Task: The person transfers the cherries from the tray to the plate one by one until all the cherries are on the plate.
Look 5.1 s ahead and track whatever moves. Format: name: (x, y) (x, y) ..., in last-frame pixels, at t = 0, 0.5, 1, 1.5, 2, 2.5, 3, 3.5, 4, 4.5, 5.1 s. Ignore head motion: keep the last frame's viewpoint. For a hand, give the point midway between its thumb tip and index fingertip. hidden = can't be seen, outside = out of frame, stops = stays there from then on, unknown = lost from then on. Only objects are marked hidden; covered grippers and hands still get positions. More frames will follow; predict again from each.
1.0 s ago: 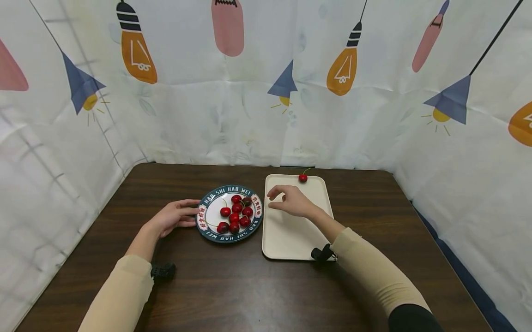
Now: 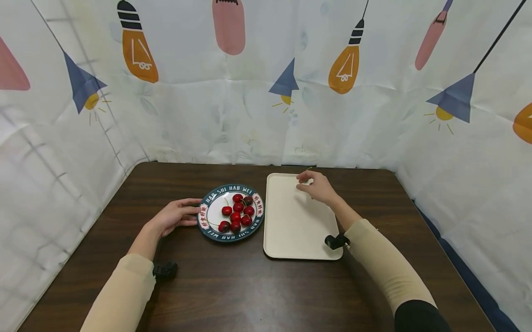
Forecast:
red cherry: (304, 177) (304, 177) (304, 177) (303, 177) (302, 179) (294, 180) (283, 181) (273, 184) (262, 190) (252, 196) (240, 202)
right hand: (290, 183) (298, 179) (298, 178) (295, 179) (294, 181) (287, 182) (275, 183) (264, 187) (253, 193) (242, 200) (229, 207)

